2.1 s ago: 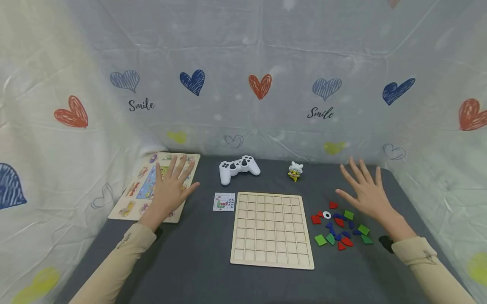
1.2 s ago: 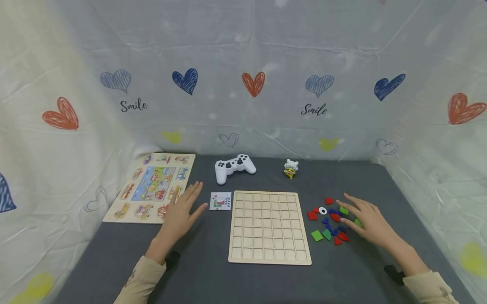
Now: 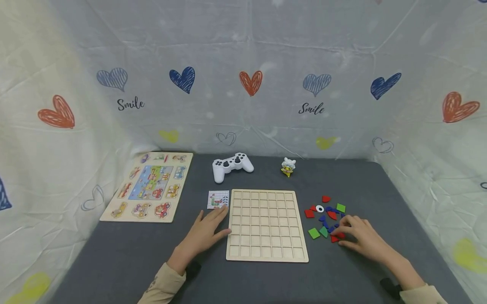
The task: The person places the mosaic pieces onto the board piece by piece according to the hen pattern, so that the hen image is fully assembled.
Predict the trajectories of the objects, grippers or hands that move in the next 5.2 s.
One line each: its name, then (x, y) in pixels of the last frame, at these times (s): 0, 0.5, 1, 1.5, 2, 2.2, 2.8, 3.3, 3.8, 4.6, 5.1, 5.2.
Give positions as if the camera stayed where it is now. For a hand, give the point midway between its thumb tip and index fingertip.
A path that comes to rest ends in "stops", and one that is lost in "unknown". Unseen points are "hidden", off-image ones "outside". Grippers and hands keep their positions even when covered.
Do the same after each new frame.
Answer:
red triangle mosaic piece: (334, 239) (334, 239) (334, 239) (332, 239) (317, 229) (310, 223) (278, 213) (260, 206) (246, 200) (239, 204) (238, 211) (238, 211)
right hand: (333, 242) (332, 241) (333, 240) (332, 241) (318, 232) (310, 226) (279, 215) (261, 208) (246, 202) (239, 206) (237, 212) (238, 212)

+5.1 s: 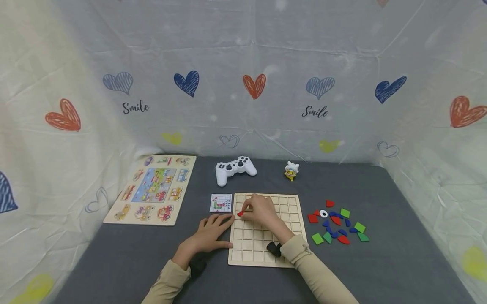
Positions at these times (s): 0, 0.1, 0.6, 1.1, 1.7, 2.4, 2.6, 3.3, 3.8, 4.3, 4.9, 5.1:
red quarter-circle mosaic piece: (330, 203) (330, 203) (330, 203) (330, 203) (330, 203) (330, 203) (330, 203) (330, 203) (329, 203) (326, 202) (318, 199) (312, 197)
right hand: (240, 215) (240, 216) (240, 216) (248, 214) (266, 211) (296, 207) (308, 206) (326, 205) (326, 204) (324, 204) (315, 200) (309, 199)

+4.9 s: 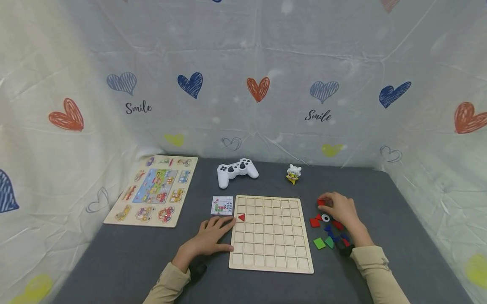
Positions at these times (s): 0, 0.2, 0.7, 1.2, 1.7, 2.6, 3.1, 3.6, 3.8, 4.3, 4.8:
red quarter-circle mosaic piece: (320, 203) (314, 201) (301, 200) (287, 200) (274, 201) (257, 207) (255, 209) (254, 208) stops
right hand: (317, 204) (311, 202) (297, 201) (283, 202) (269, 203) (253, 208) (252, 208) (251, 206) (250, 206) (251, 209) (248, 210)

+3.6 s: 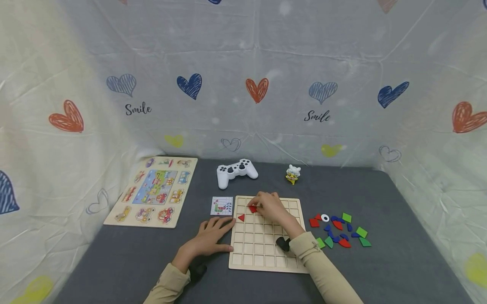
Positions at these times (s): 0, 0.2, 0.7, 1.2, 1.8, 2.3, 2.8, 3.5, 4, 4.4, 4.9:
right hand: (250, 207) (250, 206) (250, 210) (247, 210) (248, 211) (253, 210) (262, 212) (287, 214) (308, 214) (320, 217) (322, 219)

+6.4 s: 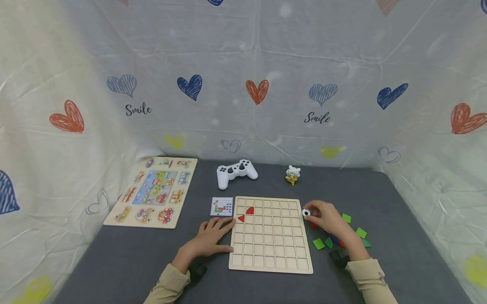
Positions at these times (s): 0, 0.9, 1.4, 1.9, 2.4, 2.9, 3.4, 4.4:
round white eye mosaic piece: (306, 213) (282, 208) (270, 210) (263, 212) (258, 214) (255, 217) (254, 218) (249, 218)
right hand: (303, 214) (279, 211) (267, 212) (259, 215) (254, 216) (252, 218) (254, 218) (251, 220)

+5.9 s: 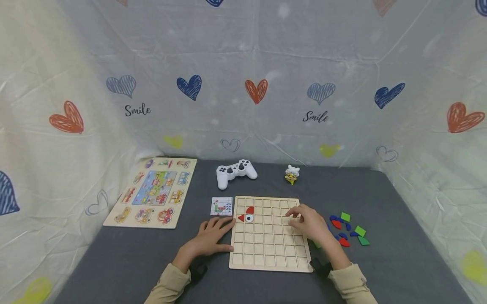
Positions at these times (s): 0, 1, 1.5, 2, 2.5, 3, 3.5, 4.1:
green square mosaic piece: (345, 217) (345, 217) (345, 217) (346, 217) (346, 217) (334, 213) (313, 215) (288, 221)
right hand: (286, 220) (330, 219) (343, 218) (346, 220) (346, 220) (334, 216) (313, 217) (287, 222)

